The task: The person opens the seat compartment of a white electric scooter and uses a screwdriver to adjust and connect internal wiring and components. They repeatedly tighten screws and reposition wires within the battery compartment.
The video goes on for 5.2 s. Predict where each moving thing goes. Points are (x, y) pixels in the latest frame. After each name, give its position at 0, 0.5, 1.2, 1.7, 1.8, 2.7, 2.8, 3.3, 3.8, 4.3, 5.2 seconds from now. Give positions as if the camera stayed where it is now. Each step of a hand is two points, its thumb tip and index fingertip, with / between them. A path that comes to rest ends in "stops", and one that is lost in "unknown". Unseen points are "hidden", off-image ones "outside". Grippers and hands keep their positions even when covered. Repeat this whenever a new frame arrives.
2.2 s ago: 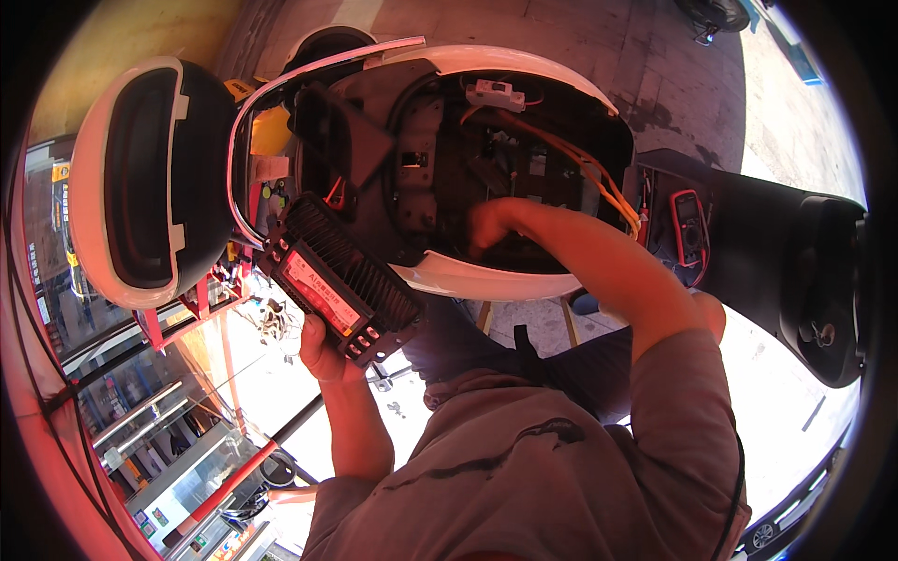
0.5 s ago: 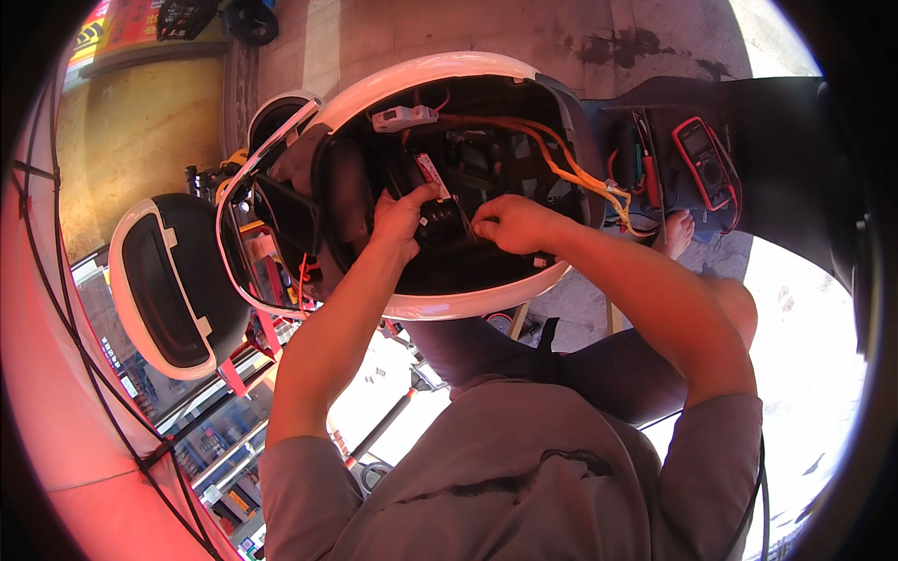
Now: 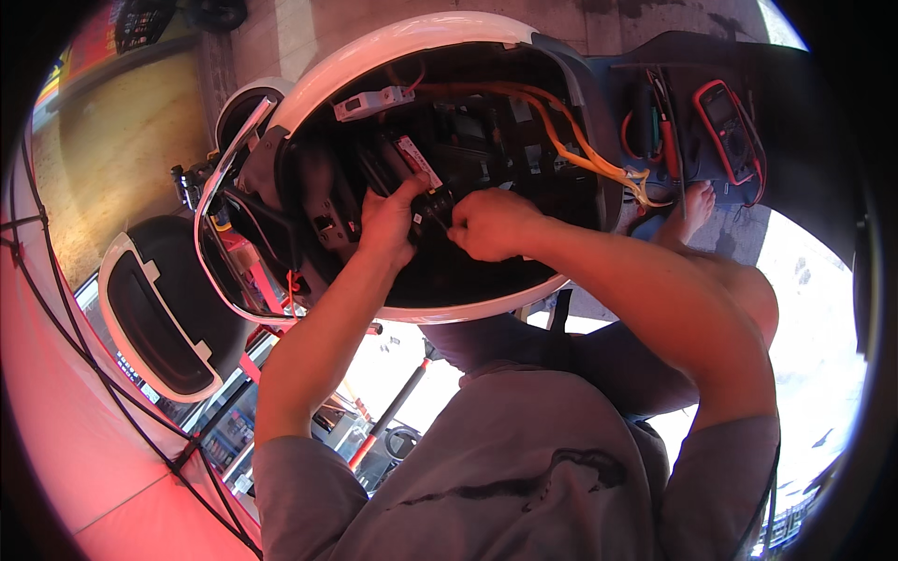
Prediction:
black wires with metal terminals: (449, 230) (462, 198) (447, 209) (445, 213) (445, 215) (441, 233) (440, 235) stops
right hand: (453, 235)/(463, 237) (482, 176)/(473, 180) (459, 187)/(442, 193) (451, 209)/(445, 200) (450, 213)/(444, 205) (436, 216)/(440, 209) (437, 213)/(441, 206) (440, 216)/(438, 211) (441, 220)/(440, 207) (440, 223)/(447, 214) (436, 220)/(448, 215)

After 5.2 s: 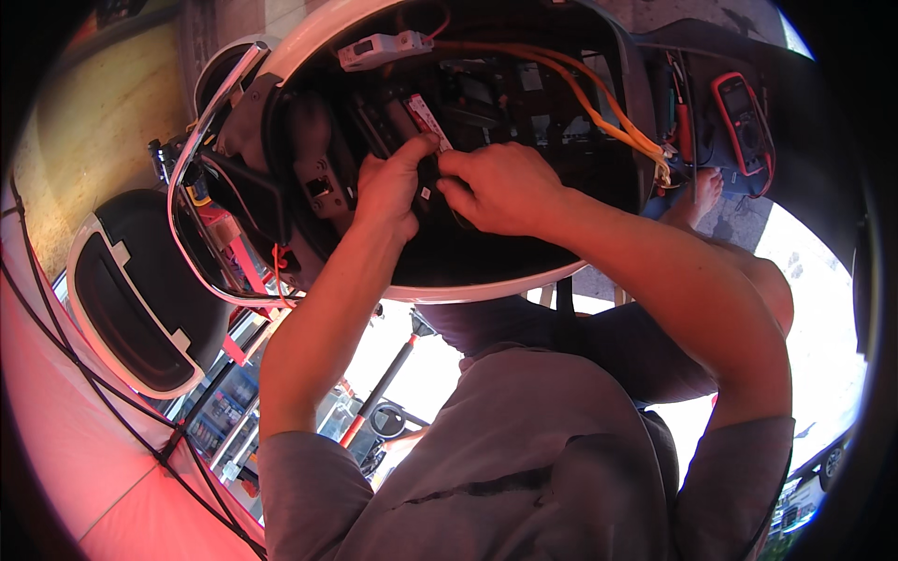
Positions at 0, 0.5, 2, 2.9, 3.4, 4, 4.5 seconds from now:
black wires with metal terminals: (452, 210) (459, 197) stops
right hand: (447, 187)/(458, 182) (487, 146)/(470, 145) (475, 177)/(466, 169) (467, 179)/(476, 169) (464, 188)/(459, 178) (475, 174)/(464, 169) (468, 173)/(460, 167)

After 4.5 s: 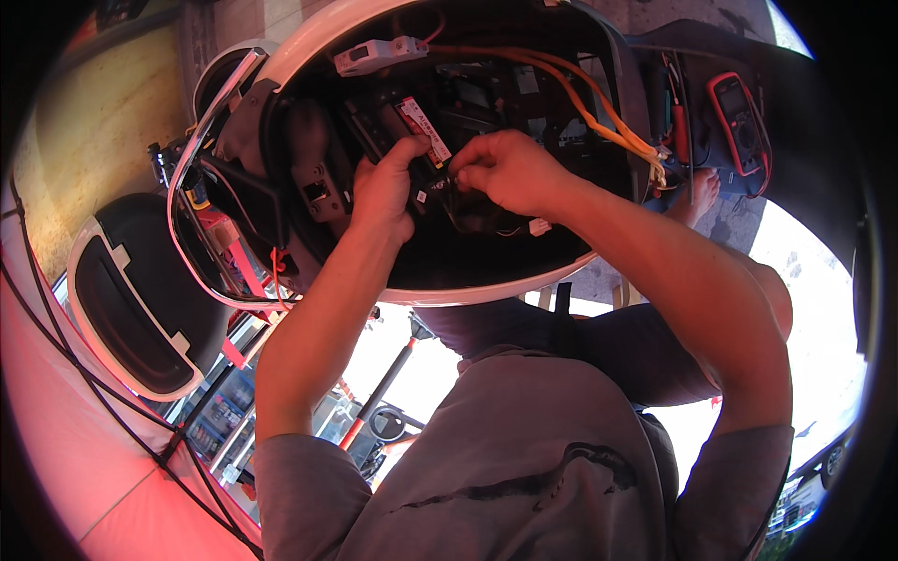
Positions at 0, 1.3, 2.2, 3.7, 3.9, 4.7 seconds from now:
black motor controller with red and white label: (404, 140) (397, 138) (404, 139) (400, 149) (393, 147) (384, 144)
left hand: (425, 141)/(411, 134) (422, 142)/(412, 133) (426, 143)/(421, 138) (421, 148)/(415, 143) (413, 147)/(412, 144) (402, 146)/(406, 146)
right hand: (464, 176)/(456, 171) (456, 189)/(457, 183) (462, 185)/(454, 176) (450, 192)/(453, 187) (445, 190)/(445, 183) (441, 200)/(435, 190)

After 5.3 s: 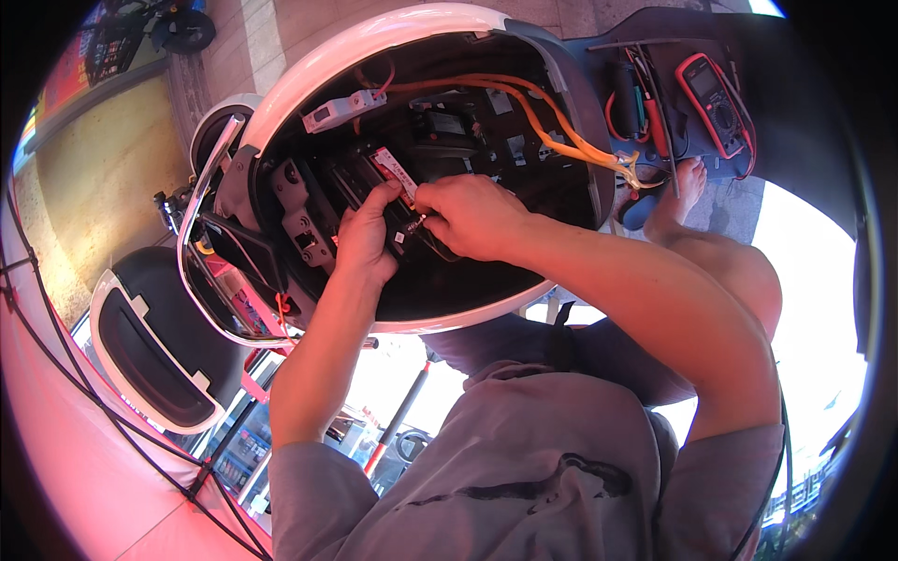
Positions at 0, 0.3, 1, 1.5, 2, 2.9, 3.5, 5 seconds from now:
black motor controller with red and white label: (373, 187) (373, 187) (372, 188) (376, 190) (374, 188) (374, 187) (373, 188) (392, 181)

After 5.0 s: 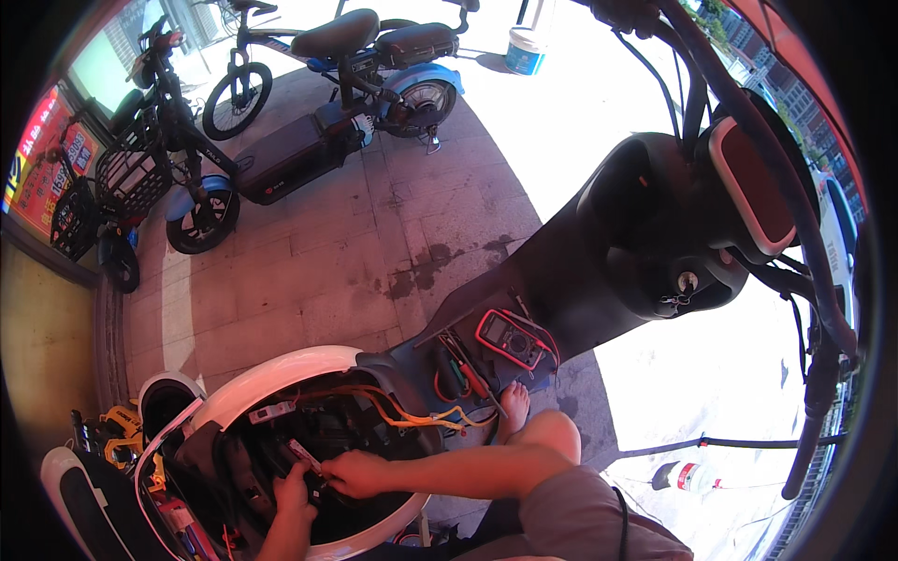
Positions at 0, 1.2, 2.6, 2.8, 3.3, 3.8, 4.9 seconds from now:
black wires with metal terminals: hidden (352, 458) (334, 487) stops
right hand: (332, 485)/(330, 477) (357, 437)/(347, 437) (335, 480)/(334, 478) (337, 479)/(334, 478) (340, 479)/(336, 475) (340, 482)/(337, 477) (341, 472)/(342, 470)

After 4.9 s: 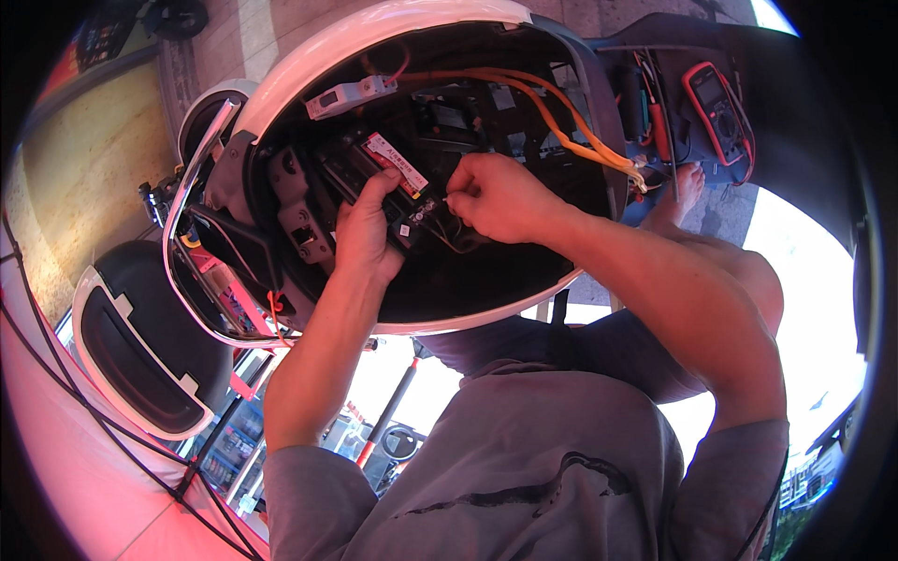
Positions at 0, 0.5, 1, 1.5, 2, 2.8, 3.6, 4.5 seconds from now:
black motor controller with red and white label: (373, 177) (387, 174) (388, 175) (387, 181) (384, 180) (380, 182) (397, 175) (397, 167)
left hand: (393, 171)/(394, 163) (415, 179)/(398, 162) (418, 183)/(401, 168) (411, 183)/(402, 170) (411, 182)/(398, 170) (403, 183)/(397, 172) (414, 174)/(402, 166) (417, 169)/(406, 160)
right hand: (454, 200)/(458, 196) (451, 213)/(453, 209) (446, 217)/(450, 216) (448, 216)/(449, 212) (449, 215)/(450, 206) (444, 217)/(450, 216) (449, 207)/(456, 200) (454, 204)/(456, 193)

